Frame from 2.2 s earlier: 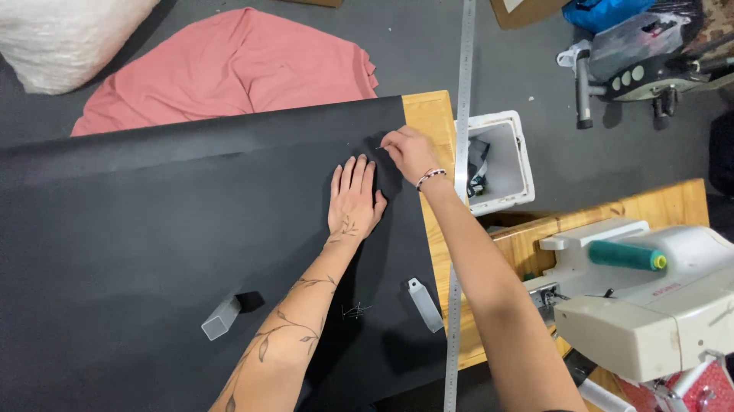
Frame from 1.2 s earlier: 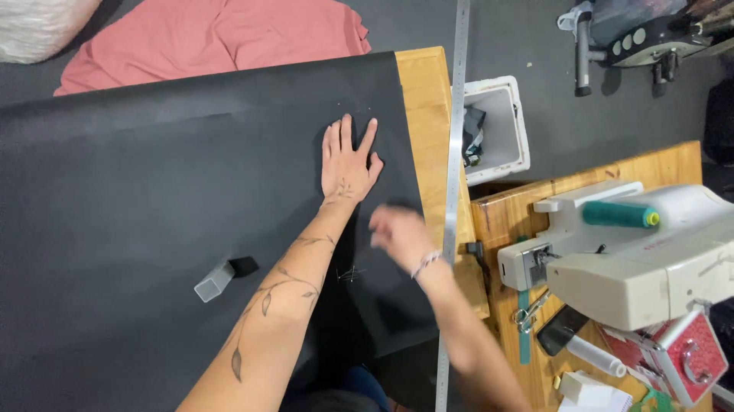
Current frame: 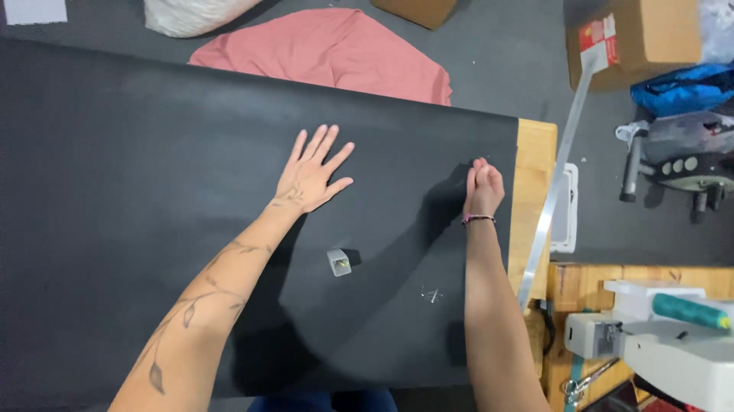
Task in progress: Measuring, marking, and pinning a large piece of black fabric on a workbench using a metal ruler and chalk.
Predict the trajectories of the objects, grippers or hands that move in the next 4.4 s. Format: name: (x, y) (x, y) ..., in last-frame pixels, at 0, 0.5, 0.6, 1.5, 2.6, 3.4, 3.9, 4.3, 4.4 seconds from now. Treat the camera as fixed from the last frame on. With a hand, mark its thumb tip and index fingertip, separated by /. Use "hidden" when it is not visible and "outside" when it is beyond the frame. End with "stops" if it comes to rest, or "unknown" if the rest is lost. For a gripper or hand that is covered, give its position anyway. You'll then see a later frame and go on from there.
large black fabric: (229, 235) (229, 235) (229, 235) (227, 243) (239, 247) stops
silver sewing pin: (473, 161) (343, 136) (340, 137) (323, 140) (329, 140) hidden hidden hidden hidden
silver sewing pin: hidden hidden hidden hidden hidden (133, 154) (110, 133) (168, 133) (147, 100)
left hand: (353, 179)/(353, 144) (329, 173)/(319, 135) (328, 172)/(318, 135) (328, 177)/(319, 143) (290, 186)/(274, 157) (116, 148)/(102, 128) (51, 136)/(54, 116) (47, 136)/(46, 115) (52, 137)/(52, 118)
right hand: (486, 167)/(485, 165) (348, 139)/(348, 136) (346, 141)/(347, 139) (327, 141)/(329, 132) (429, 307)/(436, 304) (143, 154)/(154, 148) (126, 137)/(115, 131) (188, 138)/(177, 132) (162, 103)/(158, 104)

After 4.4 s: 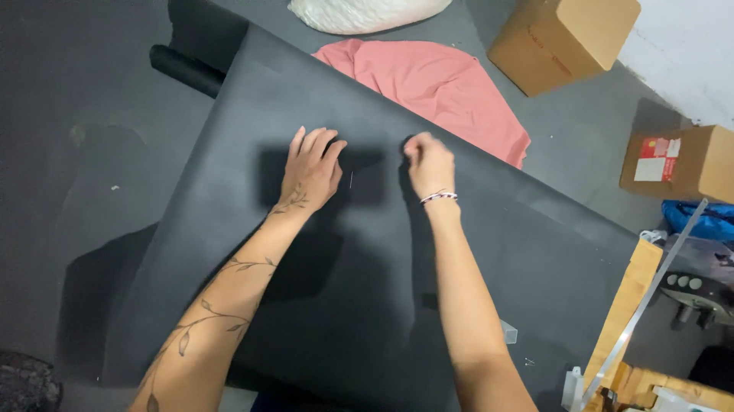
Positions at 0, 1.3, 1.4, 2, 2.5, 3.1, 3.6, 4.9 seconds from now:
large black fabric: (350, 257) (351, 266) (351, 269) (341, 267) (341, 267) (325, 252) (322, 247) (386, 249)
silver sewing pin: (407, 147) (354, 138) (350, 137) (346, 130) (346, 130) hidden hidden hidden
silver sewing pin: (351, 180) (351, 180) (351, 180) (351, 180) (313, 176) (265, 88) (249, 84) hidden
left hand: (334, 159)/(344, 145) (343, 165)/(342, 139) (343, 165)/(344, 139) (285, 127)/(280, 103) (263, 108)/(242, 88) (227, 85)/(227, 84) (226, 85)/(228, 79) (275, 130)/(267, 105)
right hand: (410, 149)/(408, 150) (356, 137)/(354, 138) (352, 136)/(351, 136) (329, 188)/(335, 173) (315, 181)/(313, 176) (271, 90)/(276, 92) (255, 84)/(253, 85) (364, 342)/(369, 345)

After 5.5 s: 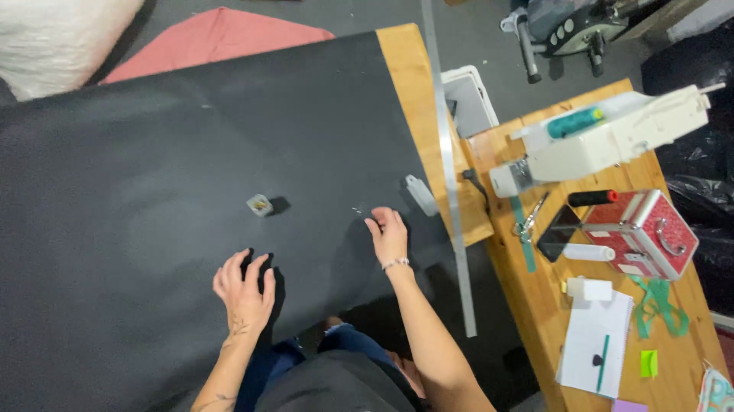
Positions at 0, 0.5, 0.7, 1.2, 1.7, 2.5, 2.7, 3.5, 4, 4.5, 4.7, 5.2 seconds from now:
large black fabric: (195, 217) (195, 217) (195, 217) (195, 217) (195, 217) (195, 217) (195, 217) (193, 223) (189, 238) (216, 233) (217, 228) (204, 233)
long metal ruler: (445, 143) (445, 140) (448, 140) (434, 119) stops
clear plastic pin container: (260, 205) (260, 205) (260, 205) (260, 205) (260, 205) (266, 209) (293, 217) (287, 222) (287, 222) (287, 222) (287, 222) (299, 185)
translucent container lid with hang tab: (421, 196) (421, 196) (421, 196) (423, 198) (495, 220) (540, 215) stops
small bunch of silver pins: (357, 212) (357, 212) (357, 212) (357, 212) (357, 212) (357, 212) (359, 221) (429, 208) (438, 179) (466, 158) (458, 161) (341, 178)
left hand: (268, 271)/(264, 259) (290, 280)/(277, 267) (294, 285)/(283, 270) (319, 289)/(309, 268) (296, 264)/(273, 257) (297, 211)/(275, 199) (324, 225)/(304, 210) (252, 237)/(242, 212) (156, 218)/(111, 209) (215, 170)/(177, 152) (247, 157)/(237, 136) (295, 192)/(293, 175)
right hand: (368, 220)/(375, 214) (446, 213)/(452, 206) (446, 219)/(449, 214) (423, 216)/(442, 196) (504, 237)/(514, 224) (354, 223)/(354, 208) (355, 222)/(364, 219) (424, 209)/(429, 210) (441, 177)/(440, 180) (466, 157)/(471, 161) (457, 164)/(462, 166) (338, 183)/(342, 182)

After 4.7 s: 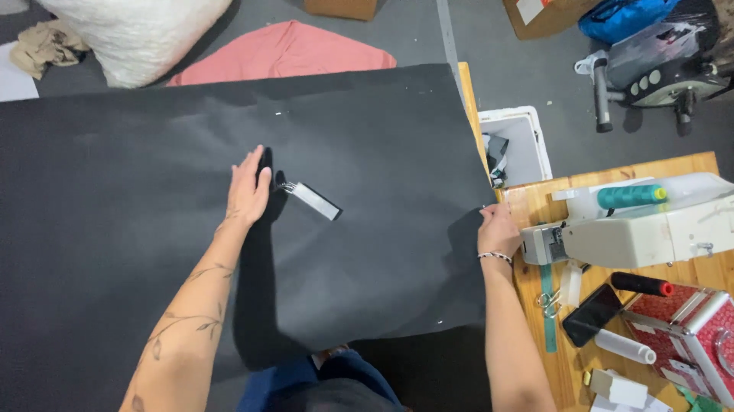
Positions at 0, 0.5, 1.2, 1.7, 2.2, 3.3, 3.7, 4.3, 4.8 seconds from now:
large black fabric: (241, 223) (220, 227) stops
clear plastic pin container: (315, 200) (314, 201) (238, 249) (203, 260) (217, 234) (195, 257) stops
small bunch of silver pins: (483, 208) (347, 208) hidden hidden hidden hidden hidden hidden hidden
small cluster of silver pins: (288, 187) (288, 187) (288, 187) (281, 193) (255, 223) hidden hidden hidden hidden
silver sewing pin: hidden hidden (302, 253) (302, 253) (302, 253) (302, 253) (302, 253) (299, 255) (207, 255)
left hand: (266, 169)/(262, 147) (305, 211)/(307, 194) (248, 259)/(239, 240) (211, 271)/(204, 251) (224, 241)/(220, 224) (192, 237)/(203, 222) (227, 224)/(220, 223) (226, 225)/(219, 223) (202, 225)/(196, 226)
right hand: (482, 210)/(487, 213) (345, 212)/(349, 212) (273, 215)/(271, 203) (278, 201)/(285, 199) (248, 224)/(256, 227) (273, 203)/(282, 200) (290, 216)/(295, 214) (301, 254)/(306, 257) (211, 256)/(212, 252)

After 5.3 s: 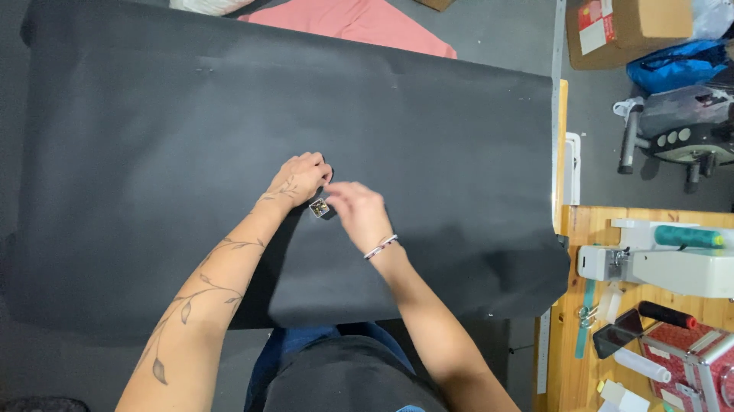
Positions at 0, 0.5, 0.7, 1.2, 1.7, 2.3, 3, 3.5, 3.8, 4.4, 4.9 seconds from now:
large black fabric: (287, 183) (287, 183) (287, 183) (287, 183) (287, 183) (287, 183) (287, 183) (287, 183) (287, 183) (399, 193) (393, 181)
clear plastic pin container: (320, 207) (320, 207) (320, 207) (323, 208) (443, 252) (574, 339) (599, 361) (607, 380) (600, 393) (606, 390) (606, 390)
translucent container lid with hang tab: (610, 303) (610, 303) (610, 303) (610, 303) (610, 303) (611, 299) (636, 383) (614, 391) (606, 398) (612, 394) (612, 394)
silver sewing pin: (340, 178) (330, 185) (325, 189) hidden hidden hidden hidden hidden hidden hidden hidden
left hand: (326, 184)/(321, 183) (323, 187)/(318, 184) (314, 166)/(316, 160) (330, 217)/(333, 187) (443, 263)/(460, 243) (575, 352)/(580, 335) (593, 369)/(605, 357) (616, 402)/(648, 375) (568, 373)/(582, 374) (433, 222)/(421, 199) (431, 238)/(420, 187)
right hand: (328, 196)/(326, 189) (332, 191)/(336, 184) (330, 191)/(336, 190) (338, 211)/(331, 207) (466, 262)/(469, 258) (598, 302)/(626, 310) (618, 374)/(632, 382) (595, 376)/(608, 378) (589, 378)/(600, 393) (503, 307)/(493, 309) (538, 317)/(534, 331)

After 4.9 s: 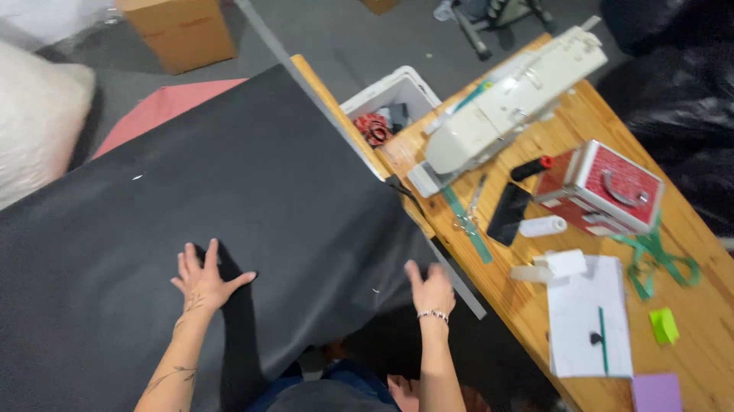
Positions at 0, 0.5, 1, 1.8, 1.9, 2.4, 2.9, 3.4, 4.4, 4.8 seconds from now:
large black fabric: (195, 252) (202, 247) (148, 297) (148, 297) (148, 297) (154, 287) (191, 275) (196, 293) (214, 265) (215, 267)
long metal ruler: (361, 151) (366, 164) (312, 187) (116, 341) (116, 341) (112, 335) (134, 311) (167, 264) (150, 247) (158, 246)
left hand: (253, 275)/(214, 241) (242, 270)/(200, 231) (250, 277)/(232, 258) (89, 365)/(91, 373) (69, 363)/(56, 367) (78, 342)/(14, 336) (105, 316)/(44, 309) (146, 269)/(86, 261) (161, 247)/(103, 242) (178, 253)/(120, 240)
right hand: (408, 262)/(427, 272) (413, 239)/(426, 243) (396, 262)/(405, 265) (285, 262)/(295, 256) (311, 219)/(325, 206) (311, 154)/(343, 140) (312, 105)/(322, 102) (352, 58)/(361, 61) (323, 55)/(343, 60) (356, 19)/(374, 38)

